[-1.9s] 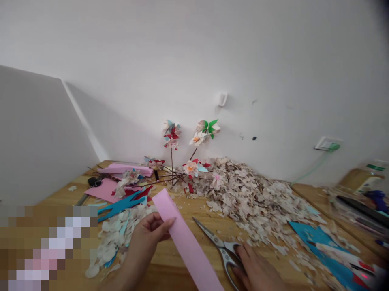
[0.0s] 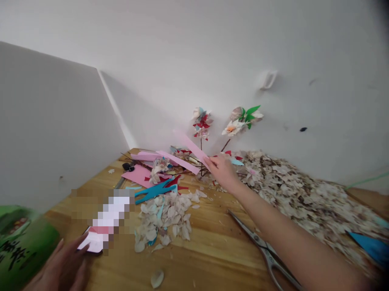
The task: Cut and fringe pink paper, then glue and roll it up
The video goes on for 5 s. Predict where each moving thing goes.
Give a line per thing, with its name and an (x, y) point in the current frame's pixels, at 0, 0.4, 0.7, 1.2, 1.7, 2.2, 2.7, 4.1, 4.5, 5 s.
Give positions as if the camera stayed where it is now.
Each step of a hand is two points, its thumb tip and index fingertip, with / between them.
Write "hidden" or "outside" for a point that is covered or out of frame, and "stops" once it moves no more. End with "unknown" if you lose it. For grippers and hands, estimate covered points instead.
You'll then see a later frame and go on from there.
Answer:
pink paper strip: (193, 148) (214, 202) (224, 230) (236, 231) (224, 223) (221, 224) (219, 225) (216, 229) stops
right hand: (205, 159)/(206, 167) (219, 205)/(213, 216) (219, 238)/(211, 239) (242, 226)/(243, 207) (231, 229)/(233, 227) (232, 238)/(235, 232) (231, 239)/(232, 237) (223, 250)/(231, 247) (223, 251)/(231, 248) (224, 253)/(233, 251)

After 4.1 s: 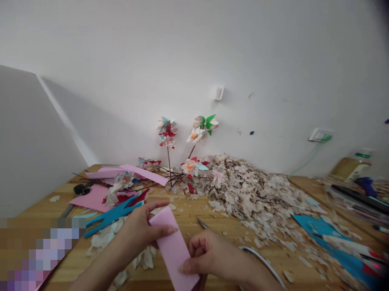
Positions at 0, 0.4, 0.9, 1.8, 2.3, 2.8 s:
pink paper strip: (174, 249) (175, 249) (175, 250) (175, 249) (180, 243) (173, 222)
left hand: (178, 225)/(169, 204) (174, 211)/(165, 200) (170, 207)/(164, 193) (165, 212)/(156, 198) (165, 209)/(155, 192) (179, 212)/(182, 215)
right hand: (179, 274)/(191, 266) (182, 274)/(192, 267) (185, 276)/(194, 270) (185, 273)/(195, 266) (183, 263)/(194, 257) (190, 249)/(194, 248)

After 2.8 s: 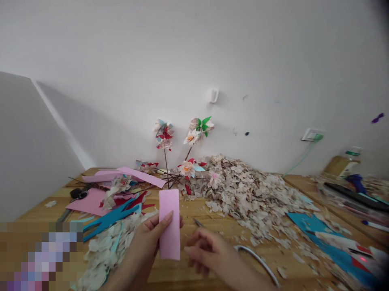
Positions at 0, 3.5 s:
large metal scissors: (240, 251) (235, 237)
pink paper strip: (170, 225) (199, 267)
left hand: (175, 214)/(179, 218) (188, 276)/(179, 286)
right hand: (186, 250)/(191, 249) (221, 265)/(226, 259)

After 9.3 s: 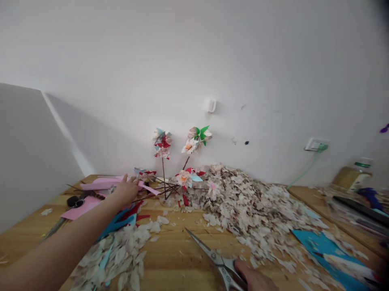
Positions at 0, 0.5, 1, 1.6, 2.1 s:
large metal scissors: hidden hidden hidden (251, 264) (238, 253)
pink paper strip: hidden (142, 160) (130, 225) (148, 213) (156, 250)

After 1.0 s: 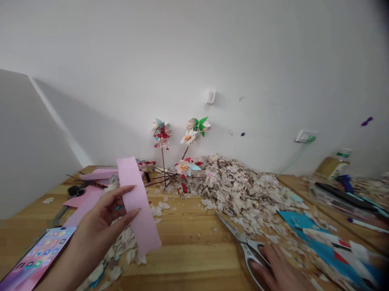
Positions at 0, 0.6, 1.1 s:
large metal scissors: hidden (244, 236) (233, 228)
pink paper strip: (138, 206) (152, 196) (160, 229)
left hand: (140, 207)/(133, 186) (153, 223)/(155, 202) (157, 223)/(167, 212)

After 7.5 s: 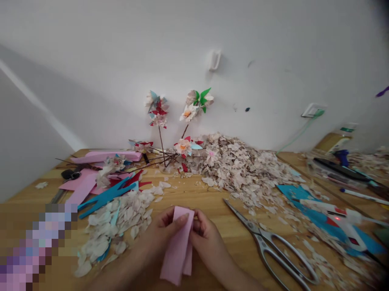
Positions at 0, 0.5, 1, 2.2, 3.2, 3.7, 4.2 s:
pink paper strip: (178, 245) (176, 224) (174, 223) (173, 229) (172, 234) (180, 219) (182, 217)
blue paper cutout: (108, 196) (108, 196) (108, 196) (108, 196) (108, 196) (107, 187) (106, 180)
left hand: (190, 214)/(192, 213) (183, 214)/(179, 201) (179, 213)/(173, 203) (169, 199)/(162, 193) (167, 200)/(156, 190) unknown
right hand: (181, 225)/(184, 217) (173, 239)/(179, 236) (175, 240)/(181, 236) (181, 246)/(189, 239) (183, 249)/(192, 241) (186, 235)/(196, 230) (188, 233)/(197, 229)

